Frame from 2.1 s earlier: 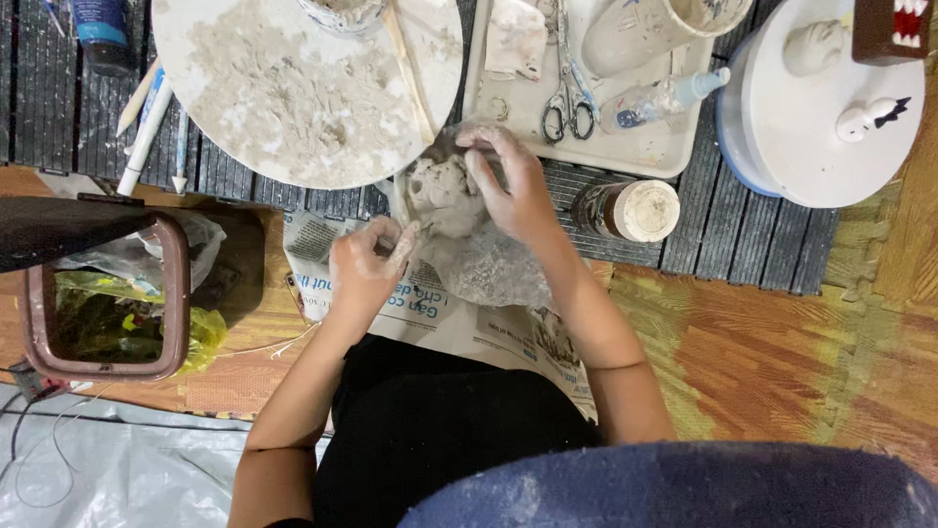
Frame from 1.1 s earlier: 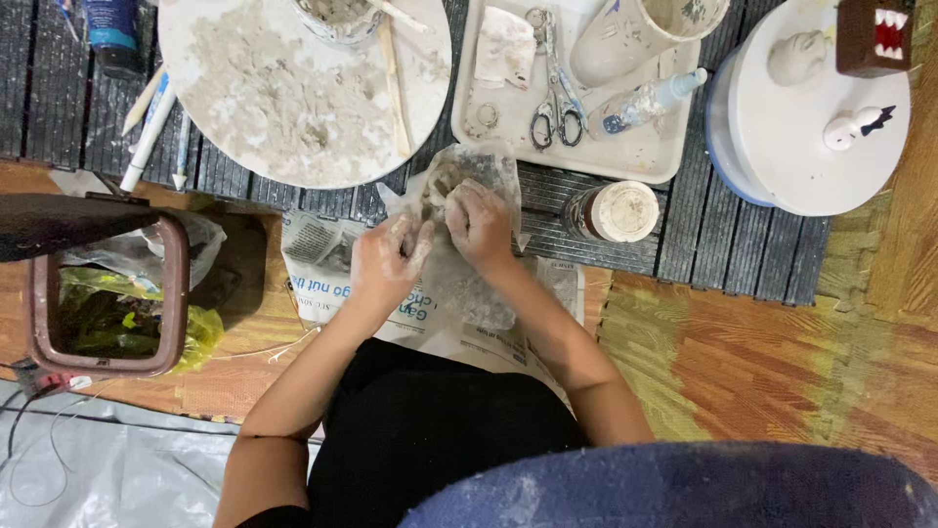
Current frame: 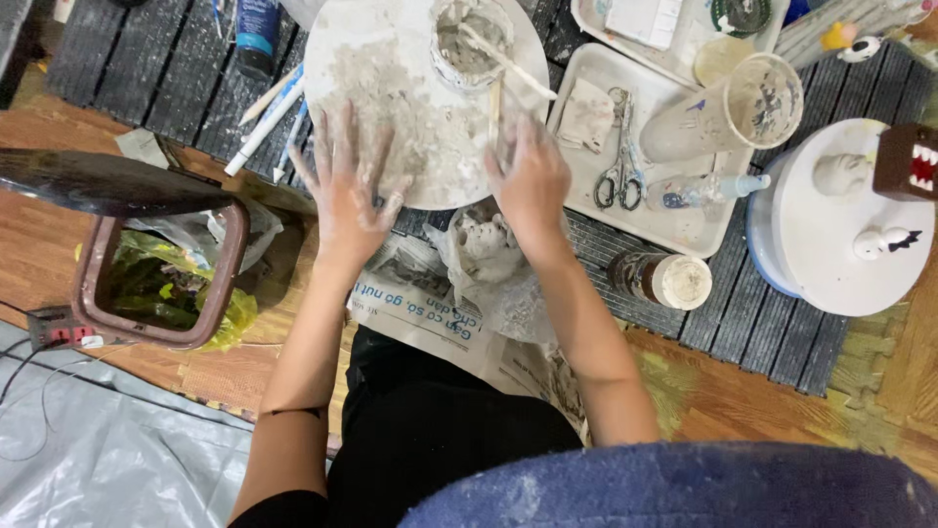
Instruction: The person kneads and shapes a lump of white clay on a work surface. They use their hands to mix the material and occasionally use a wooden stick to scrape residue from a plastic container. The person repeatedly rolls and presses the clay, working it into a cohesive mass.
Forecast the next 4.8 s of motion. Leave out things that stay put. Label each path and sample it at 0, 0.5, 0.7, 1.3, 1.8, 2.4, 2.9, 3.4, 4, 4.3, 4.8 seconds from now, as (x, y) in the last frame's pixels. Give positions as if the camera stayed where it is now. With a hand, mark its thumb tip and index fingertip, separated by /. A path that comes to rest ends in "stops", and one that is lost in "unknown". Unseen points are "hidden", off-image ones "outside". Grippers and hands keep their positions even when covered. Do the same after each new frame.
clay lump in clear plastic bag: (490, 252) (490, 252) (490, 252) (490, 252) (490, 252) (490, 252) (490, 252) (512, 257) (549, 257) (558, 260) (556, 256)
wooden sculpting spatula: (495, 114) (560, 83) (554, 84) (548, 66) (525, 120) (516, 127) (544, 135) stops
left hand: (410, 178)/(390, 121) (410, 170)/(351, 105) (411, 186)/(351, 101) (456, 206)/(385, 110) (458, 206)/(385, 118) (456, 210)/(391, 121) (448, 276)/(435, 250) (472, 262)/(464, 254) (514, 254)/(508, 242) (494, 267)/(502, 240) (491, 318)/(527, 275)
right hand: (488, 149)/(515, 126) (552, 118)/(584, 94) (571, 115)/(579, 83) (569, 82)/(560, 61) (527, 129)/(518, 105) (516, 129)/(519, 107) (547, 260)/(556, 243) (548, 269)/(549, 254) (578, 279)/(575, 262) (574, 326)/(606, 283) (574, 284)/(597, 285)

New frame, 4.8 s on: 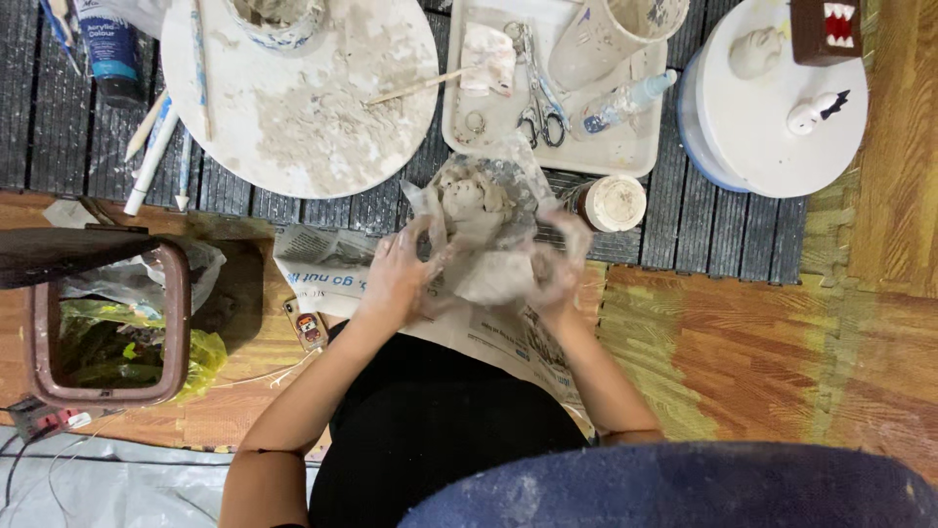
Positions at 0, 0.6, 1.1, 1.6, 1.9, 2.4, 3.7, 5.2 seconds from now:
clay lump in clear plastic bag: (476, 213) (453, 199) (462, 200) (449, 225) (449, 228) (455, 213) outside outside
wooden sculpting spatula: (419, 87) (419, 87) (419, 87) (419, 87) (419, 87) (419, 87) (419, 87) (398, 53)
clay-smeared white turntable: (299, 67) (299, 67) (299, 67) (299, 67) (299, 67) (299, 67) (299, 67) (278, 68)
left hand: (441, 293)/(460, 240) (421, 230)/(425, 214) (469, 231)/(470, 191) (475, 259)/(453, 192) (473, 252)/(454, 197) (451, 241)/(403, 185) (410, 194)/(411, 147) (277, 134)/(222, 94)
right hand: (512, 237)/(531, 232) (484, 167)/(489, 170) (480, 175)/(485, 163) (455, 198)/(453, 194) (457, 190)/(461, 206) (473, 223)/(505, 183) outside (424, 76)/(410, 52)

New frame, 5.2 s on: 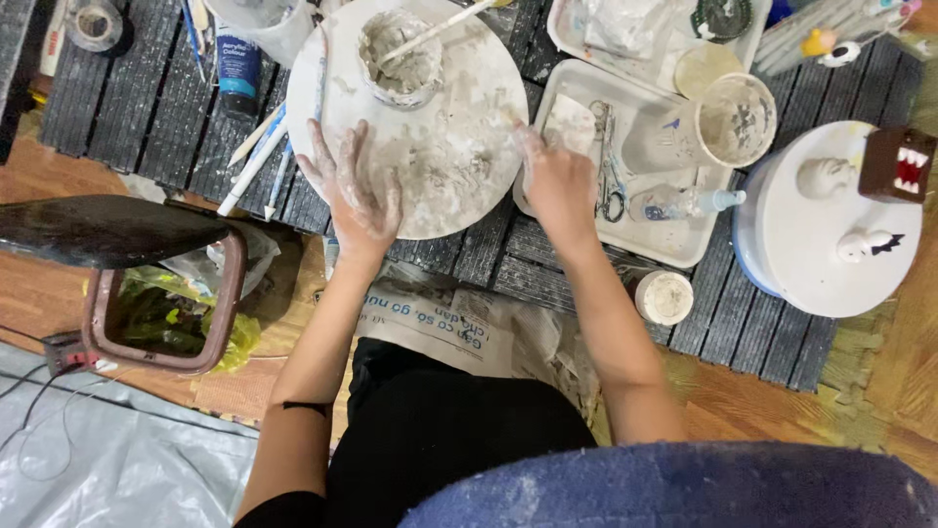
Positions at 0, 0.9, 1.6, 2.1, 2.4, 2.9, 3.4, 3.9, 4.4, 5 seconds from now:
wooden sculpting spatula: (522, 132) (495, 207) (481, 227) (507, 153) (494, 178) (511, 154) (762, 201) (785, 146) (679, 257) (543, 293)
clay-smeared white turntable: (407, 117) (397, 115) (391, 116) (390, 114) (394, 114) (396, 115) (380, 125) (401, 113) stops
tall clay-stained plastic cup: (709, 129) (709, 129) (709, 129) (709, 129) (709, 129) (709, 129) (709, 129) (709, 129) (574, 211) (453, 250)
left hand: (389, 171)/(357, 132) (463, 230)/(428, 166) (431, 157)/(424, 132) (448, 159)/(438, 114) (420, 174)/(420, 142) (406, 183)/(412, 158) (445, 171)/(449, 131) (598, 225)/(611, 185) (604, 213)/(574, 112) (456, 267)/(450, 197)
right hand: (526, 145)/(519, 122) (509, 219)/(498, 202) (491, 238)/(490, 238) (514, 167)/(515, 155) (505, 195)/(501, 185) (523, 179)/(531, 144) (743, 233)/(764, 219) (756, 153)/(775, 147) (657, 251)/(688, 229) (574, 296)/(579, 274)

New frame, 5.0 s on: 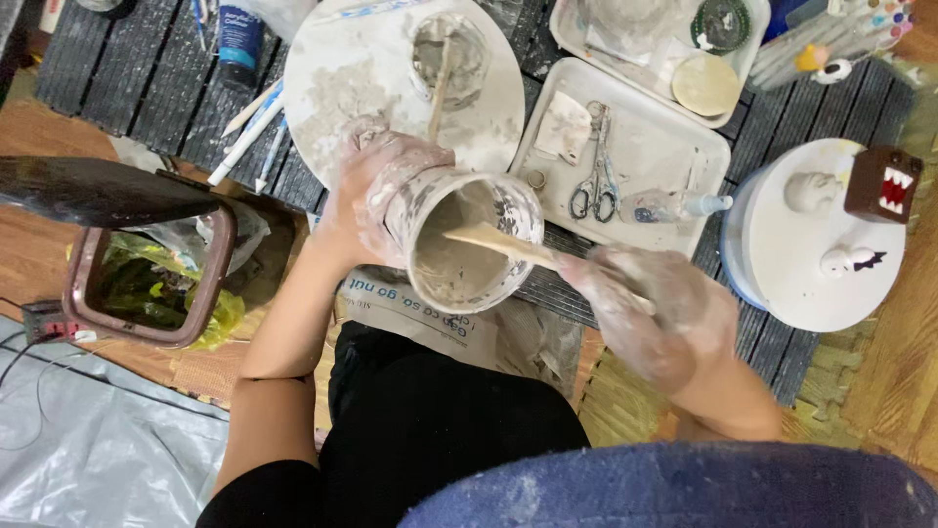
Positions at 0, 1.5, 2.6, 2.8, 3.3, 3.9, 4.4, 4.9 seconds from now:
wooden sculpting spatula: (539, 257) hidden hidden hidden (505, 194) (476, 171) (489, 176) (561, 250)
tall clay-stained plastic cup: (451, 227) (435, 206) (463, 204) (457, 197) (370, 150) (317, 160) (351, 167) (427, 225)
left hand: (454, 240)/(452, 167) (410, 206)/(397, 141) (399, 155)/(437, 148) (390, 154)/(427, 141) (362, 168)/(233, 106) (393, 188)/(376, 155) (397, 172)/(382, 139) (353, 168)/(329, 145)
right hand: (569, 271)/(576, 248) (482, 214)/(464, 190) (477, 199)/(444, 187) (478, 202)/(448, 187) (526, 219)/(510, 197) (493, 198)/(494, 190) (513, 218)/(505, 202) (589, 260)/(589, 254)

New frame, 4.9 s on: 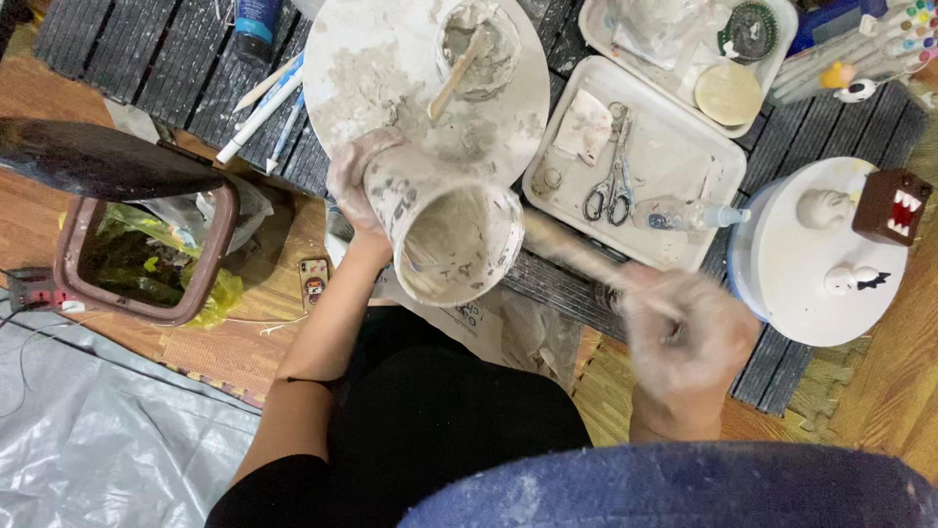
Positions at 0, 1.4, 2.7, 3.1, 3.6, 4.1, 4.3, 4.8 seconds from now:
wooden sculpting spatula: (594, 264) hidden (531, 187) (500, 164) (526, 178) (507, 150) (487, 140) (469, 129)
tall clay-stained plastic cup: (437, 223) (486, 216) (303, 153) (313, 167) (344, 188) (411, 229) (416, 229) (465, 225)
left hand: (370, 161)/(347, 135) (419, 166)/(458, 136) (379, 183)/(314, 134) (391, 195)/(364, 155) (380, 189)/(353, 147) (393, 187)/(347, 163) (389, 176)/(357, 157) (454, 192)/(440, 155)
right hand: (621, 275)/(622, 270) (487, 250)/(475, 217) (552, 212)/(540, 192) (531, 217)/(516, 172) (547, 234)/(544, 188) (532, 179)/(535, 157) (499, 174)/(511, 141) (448, 230)/(478, 141)

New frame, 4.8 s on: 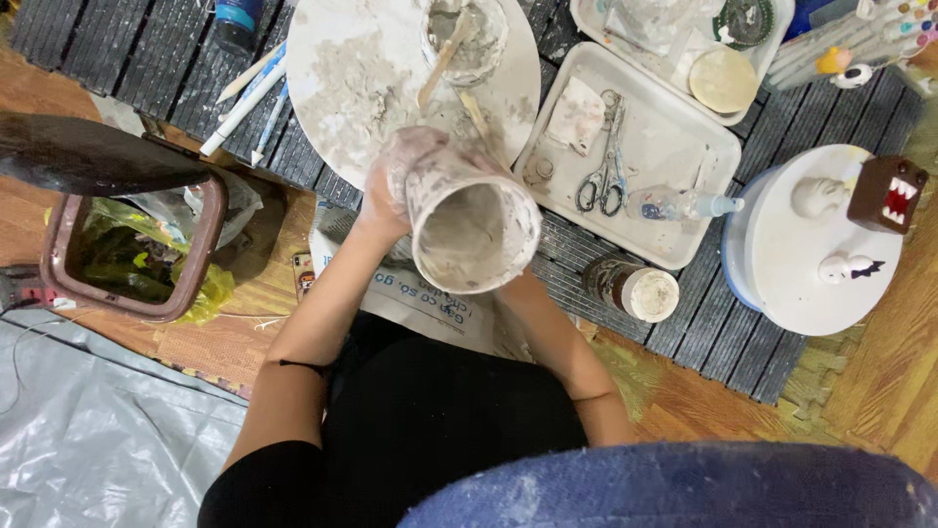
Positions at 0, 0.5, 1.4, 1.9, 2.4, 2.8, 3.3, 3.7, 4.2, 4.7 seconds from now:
tall clay-stained plastic cup: (462, 216) (456, 210) (460, 176) (465, 187) (473, 183) (482, 200) (455, 194) (476, 190) (462, 203) (455, 172)
left hand: (450, 183)/(435, 144) (450, 182)/(433, 137) (471, 225)/(430, 138) (468, 199)/(438, 135) (478, 198)/(441, 135) (474, 208)/(448, 158) (469, 215)/(441, 140) (467, 192)/(450, 131) (455, 194)/(458, 146) (452, 191)/(418, 125)
right hand: (445, 221)/(474, 130) (457, 232)/(480, 145) (481, 212)/(513, 151) (497, 196)/(498, 151) (475, 206)/(503, 151) (502, 200)/(511, 167) (476, 225)/(496, 183) (497, 257)/(540, 198) (477, 261)/(490, 207) (529, 256)/(542, 180)

